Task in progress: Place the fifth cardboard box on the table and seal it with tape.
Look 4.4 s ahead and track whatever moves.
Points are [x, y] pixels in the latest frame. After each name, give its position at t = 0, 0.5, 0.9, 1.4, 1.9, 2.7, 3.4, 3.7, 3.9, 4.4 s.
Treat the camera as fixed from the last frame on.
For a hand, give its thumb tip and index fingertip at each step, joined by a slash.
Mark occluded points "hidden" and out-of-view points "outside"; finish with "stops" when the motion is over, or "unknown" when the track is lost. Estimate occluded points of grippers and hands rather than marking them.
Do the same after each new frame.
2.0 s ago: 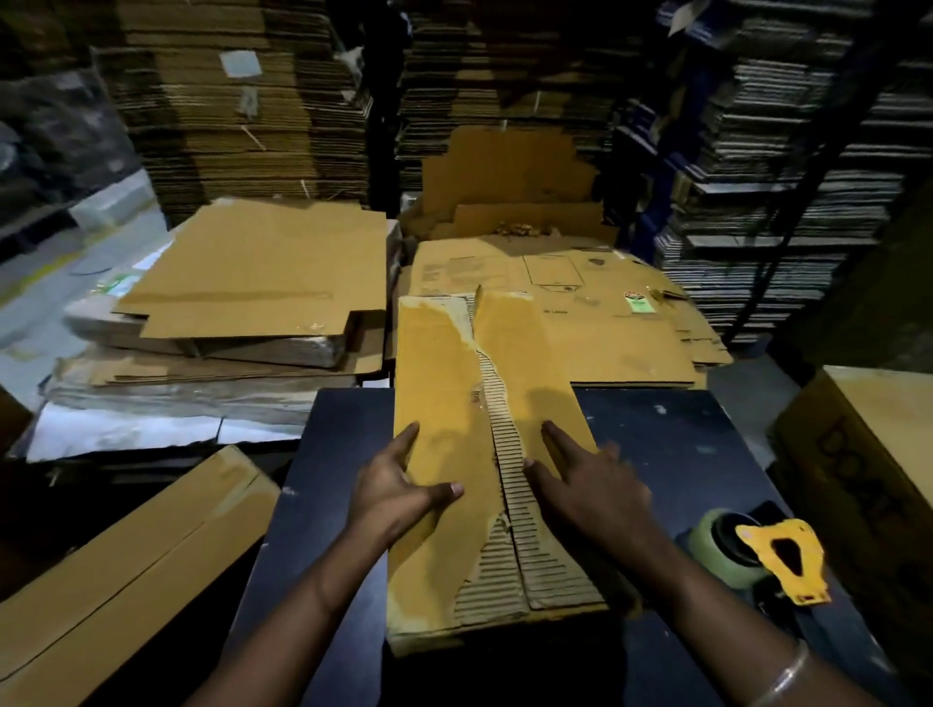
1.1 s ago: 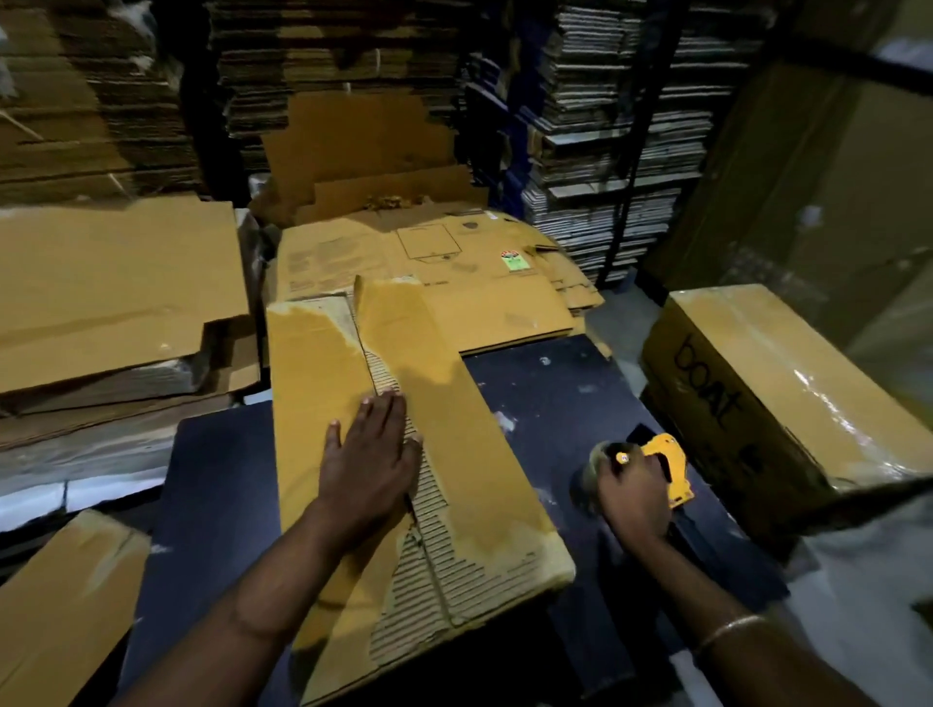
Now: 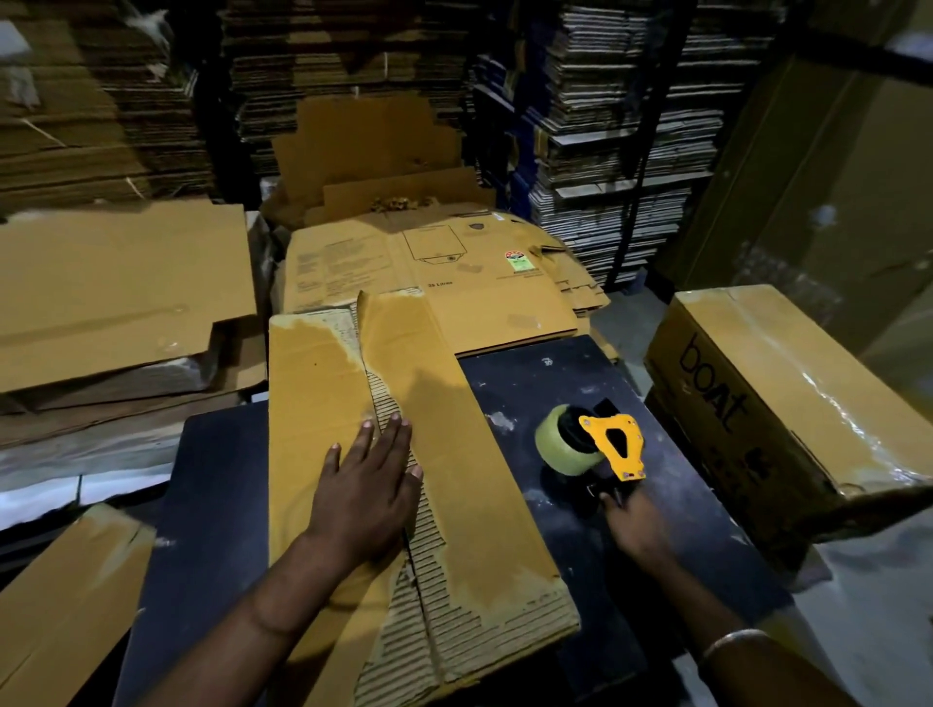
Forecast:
brown cardboard box with torn top seam: [405, 499] [412, 465] [412, 465] [412, 465] [412, 465] [412, 465] [412, 465] [412, 465] [422, 471] [436, 477]
yellow and black tape dispenser with clear tape roll: [592, 445] [489, 303] [423, 267] [420, 276] [395, 292] [364, 286] [354, 300] [347, 304] [357, 325] [368, 366]
left hand: [416, 468]/[405, 415] [406, 430]/[405, 415] [365, 319]/[390, 354] [372, 335]/[372, 327] [353, 298]/[360, 296] [350, 291]/[355, 291] [351, 302]/[338, 302] [337, 309]/[331, 295] [339, 318]/[341, 310] [360, 346]/[351, 310]
right hand: [600, 500]/[611, 510] [478, 377]/[490, 386] [420, 361]/[427, 365] [415, 366]/[426, 364] [392, 376]/[390, 368] [353, 373]/[362, 370] [359, 383]/[372, 373] [361, 393]/[371, 376] [364, 422]/[376, 406] [374, 469]/[385, 452]

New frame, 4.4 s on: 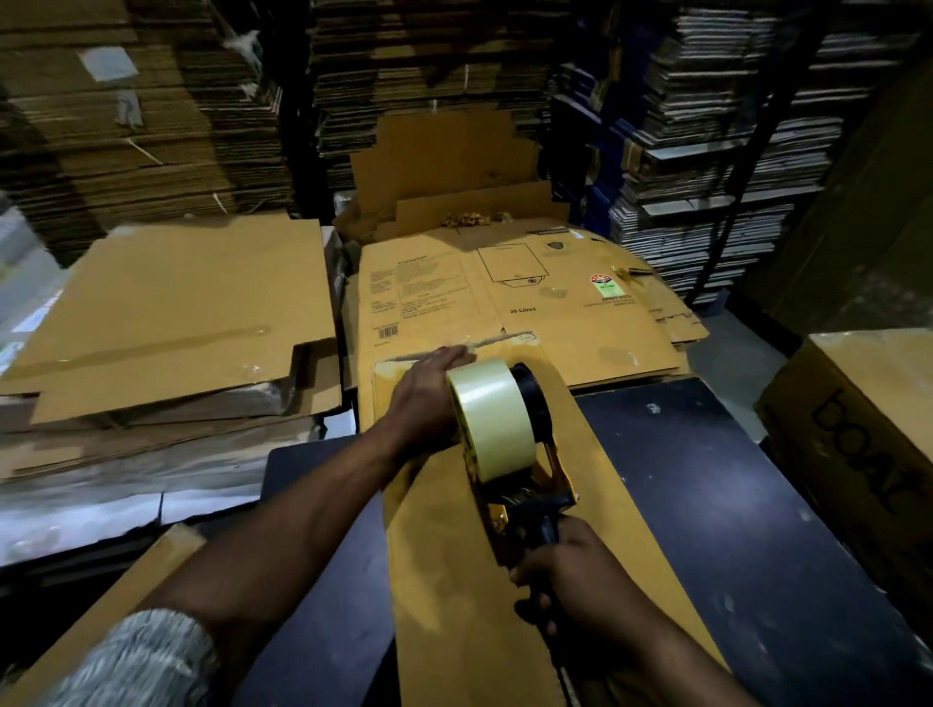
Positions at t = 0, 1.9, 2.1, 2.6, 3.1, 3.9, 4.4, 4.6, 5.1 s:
brown cardboard box with torn top seam: [525, 532] [514, 563] [512, 556] [522, 552] [515, 523] [494, 474] [483, 460] [484, 466] [482, 441]
yellow and black tape dispenser with clear tape roll: [507, 445] [526, 515] [534, 530] [588, 668] [547, 580] [522, 559] outside outside [614, 686]
left hand: [475, 403]/[461, 357] [451, 483]/[458, 436] [455, 485]/[462, 444] [507, 494]/[523, 442] [480, 443]/[505, 407] [486, 481]/[495, 415] [491, 462]/[498, 408] [497, 465]/[499, 406] [523, 560]/[558, 510]
right hand: [515, 576]/[523, 550] [547, 672]/[559, 639] [562, 695]/[570, 657] outside outside outside outside outside outside

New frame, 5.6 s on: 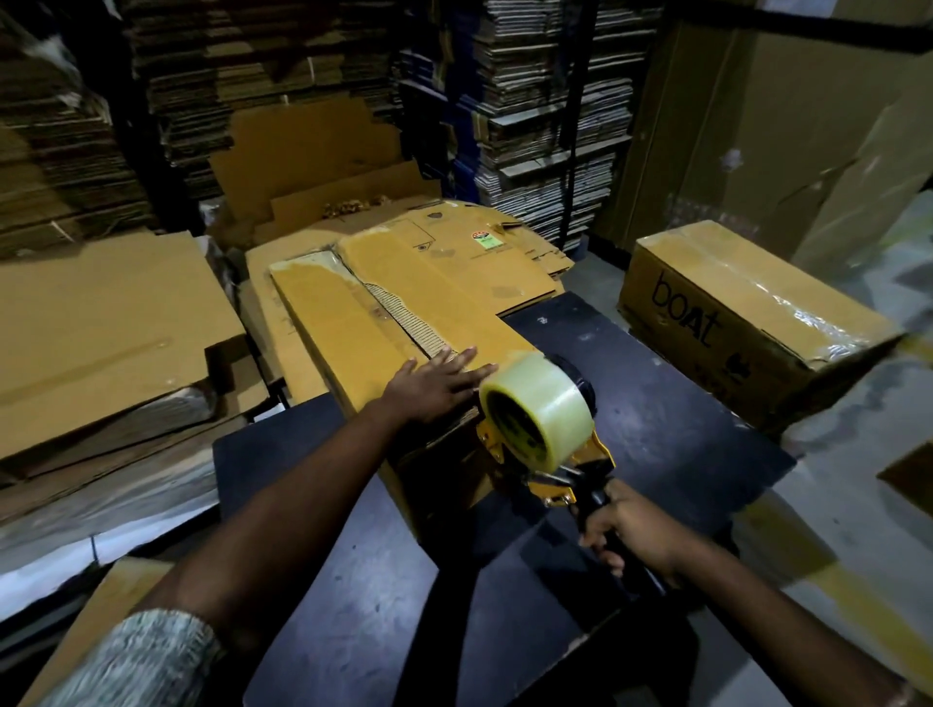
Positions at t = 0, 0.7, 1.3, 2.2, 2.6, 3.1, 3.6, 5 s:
brown cardboard box with torn top seam: [408, 372] [422, 367] [418, 368] [432, 359] [442, 344] [455, 341] [475, 357] [432, 373]
yellow and black tape dispenser with clear tape roll: [545, 430] [576, 479] [562, 484] [613, 463] [613, 441] [619, 405] [599, 300] [444, 293]
left hand: [476, 396]/[489, 364] [497, 419]/[504, 413] [504, 418]/[528, 409] [523, 411]/[517, 402] [517, 410]/[547, 357] [526, 405]/[493, 357] [504, 442]/[502, 394] [407, 460]/[396, 398]
right hand: [583, 547]/[580, 518] [616, 577]/[583, 520] [608, 572]/[579, 526] [647, 539]/[659, 532] [641, 513]/[649, 513] [630, 473]/[631, 476] [592, 379]/[619, 379] [434, 389]/[447, 389]

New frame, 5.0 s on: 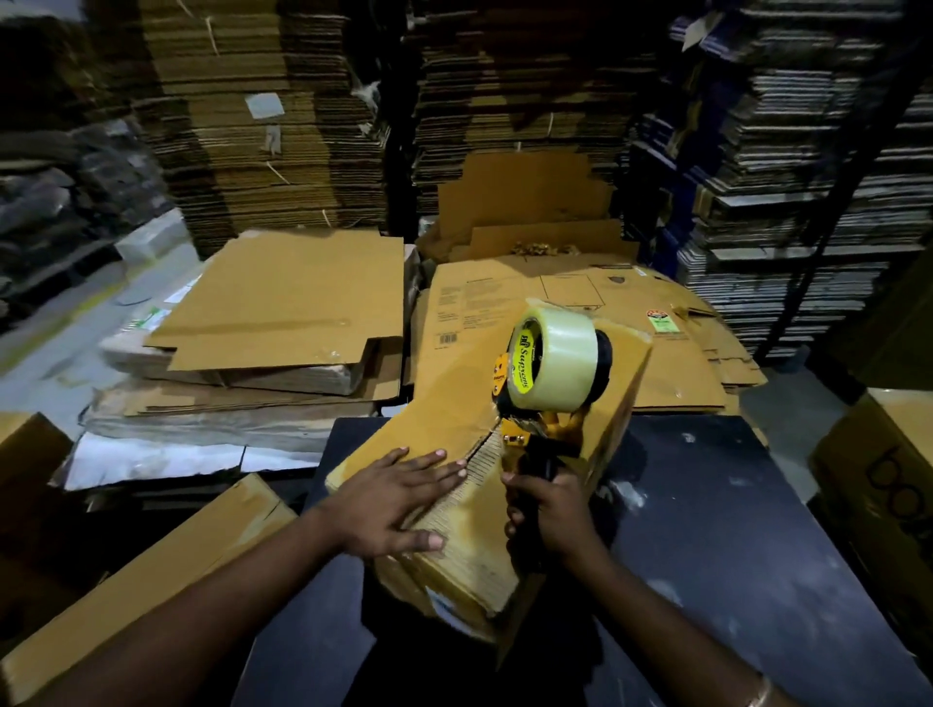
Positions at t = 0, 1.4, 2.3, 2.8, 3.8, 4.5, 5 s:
brown cardboard box with torn top seam: [496, 466] [510, 455] [515, 439] stops
yellow and black tape dispenser with clear tape roll: [551, 385] [473, 391] [389, 395] [406, 417] [406, 441] [401, 448] [384, 434]
left hand: [444, 537]/[465, 467] [397, 498]/[383, 488] [353, 439]/[364, 456] [366, 437]/[366, 443] [336, 411]/[345, 423] [329, 403]/[336, 407] [337, 406]/[325, 410]
right hand: [501, 478]/[513, 484] [458, 493]/[471, 499] [410, 515]/[424, 497] [447, 561]/[451, 513] [427, 574]/[442, 535] [426, 578]/[439, 540] [414, 547]/[411, 524]

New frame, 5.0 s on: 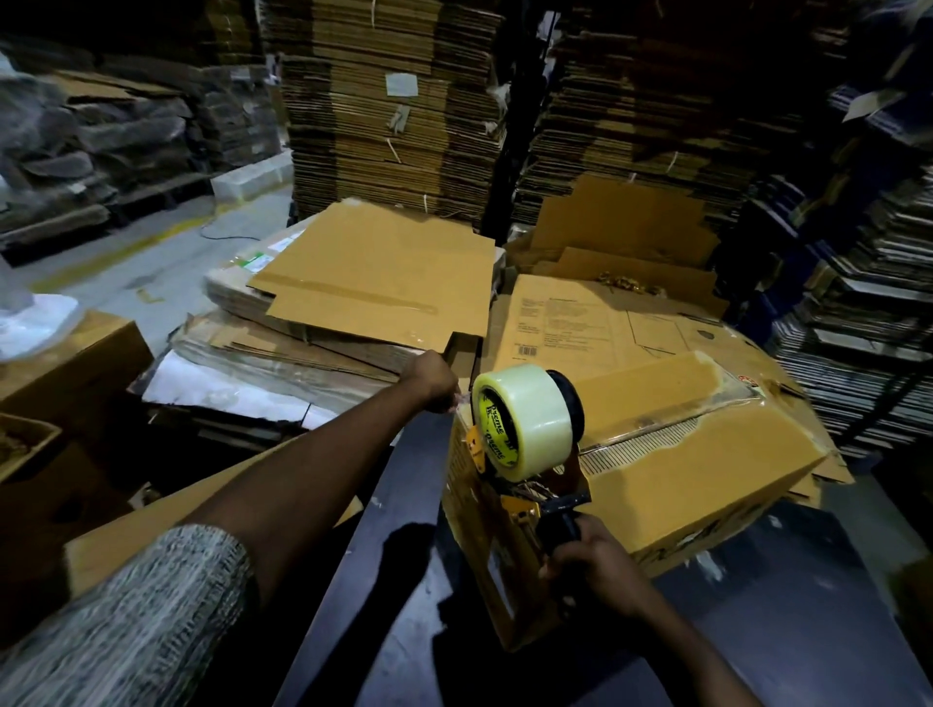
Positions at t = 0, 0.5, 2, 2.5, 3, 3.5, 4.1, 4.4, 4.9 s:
brown cardboard box with torn top seam: [620, 481] [620, 481] [620, 481] [609, 476] [610, 468] [613, 455] [613, 448] [616, 449] [621, 457]
yellow and black tape dispenser with clear tape roll: [528, 445] [523, 442] [606, 583] [626, 615] [625, 590] [597, 545] [565, 551] [591, 588] [624, 620]
left hand: [459, 399]/[447, 400] [448, 380]/[444, 397] [473, 402]/[459, 412] [452, 398]/[461, 409] [495, 428]/[467, 407] [489, 394]/[466, 373] [531, 440]/[548, 444] [527, 439]/[543, 439] [562, 516]/[576, 514]
right hand: [542, 568]/[545, 544] [534, 569]/[539, 536] outside outside outside [613, 700]/[620, 660] [614, 696]/[597, 614] outside/[622, 673] outside/[622, 682]

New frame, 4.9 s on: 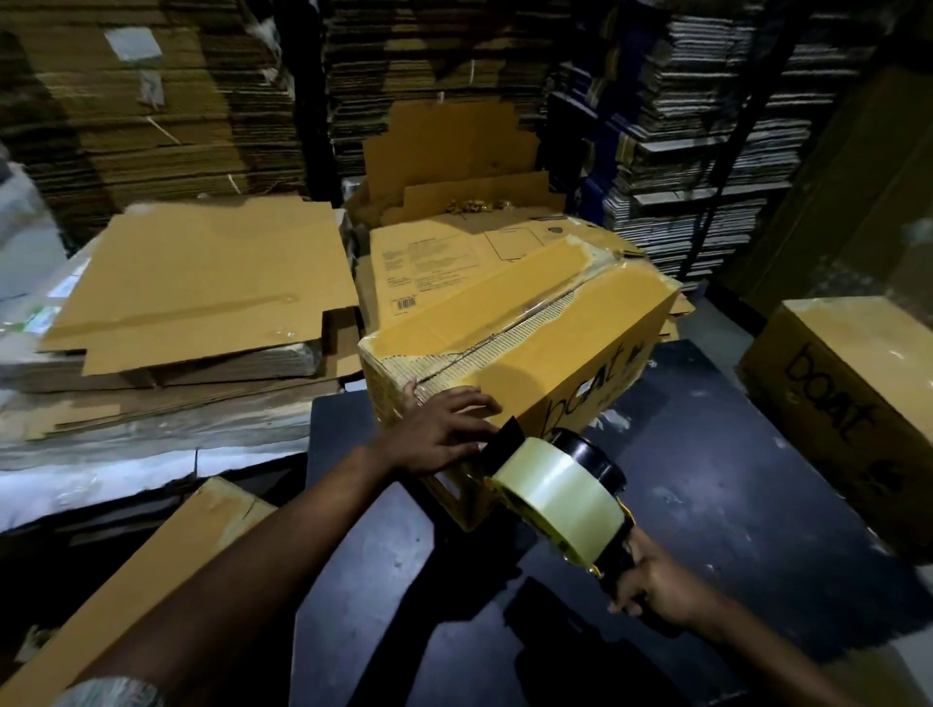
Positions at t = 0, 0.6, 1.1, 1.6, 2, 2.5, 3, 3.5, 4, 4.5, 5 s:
brown cardboard box with torn top seam: [518, 364] [518, 362] [516, 360] [513, 361] [511, 365] [511, 370] [505, 422] [507, 431] stops
yellow and black tape dispenser with clear tape roll: [566, 499] [564, 525] [544, 513] [603, 504] [617, 496] [629, 467] [630, 408] [593, 396] [700, 347] [776, 323] [769, 334]
left hand: [484, 439]/[497, 431] [487, 451]/[493, 454] [485, 457]/[497, 461] [501, 459]/[502, 452] [506, 460]/[512, 435] [516, 451]/[513, 394] [439, 505]/[453, 454] [440, 431]/[442, 416] [602, 366]/[612, 368] [688, 317]/[703, 327] [690, 337]/[704, 332]
right hand: [616, 616]/[581, 547] [637, 630]/[591, 562] [612, 625]/[587, 572] [631, 636]/[619, 581] [635, 630]/[629, 576] [629, 600]/[626, 559] [624, 563]/[608, 517] [588, 550]/[582, 503] [685, 479]/[675, 449] [758, 434]/[771, 416] [801, 439]/[786, 404]

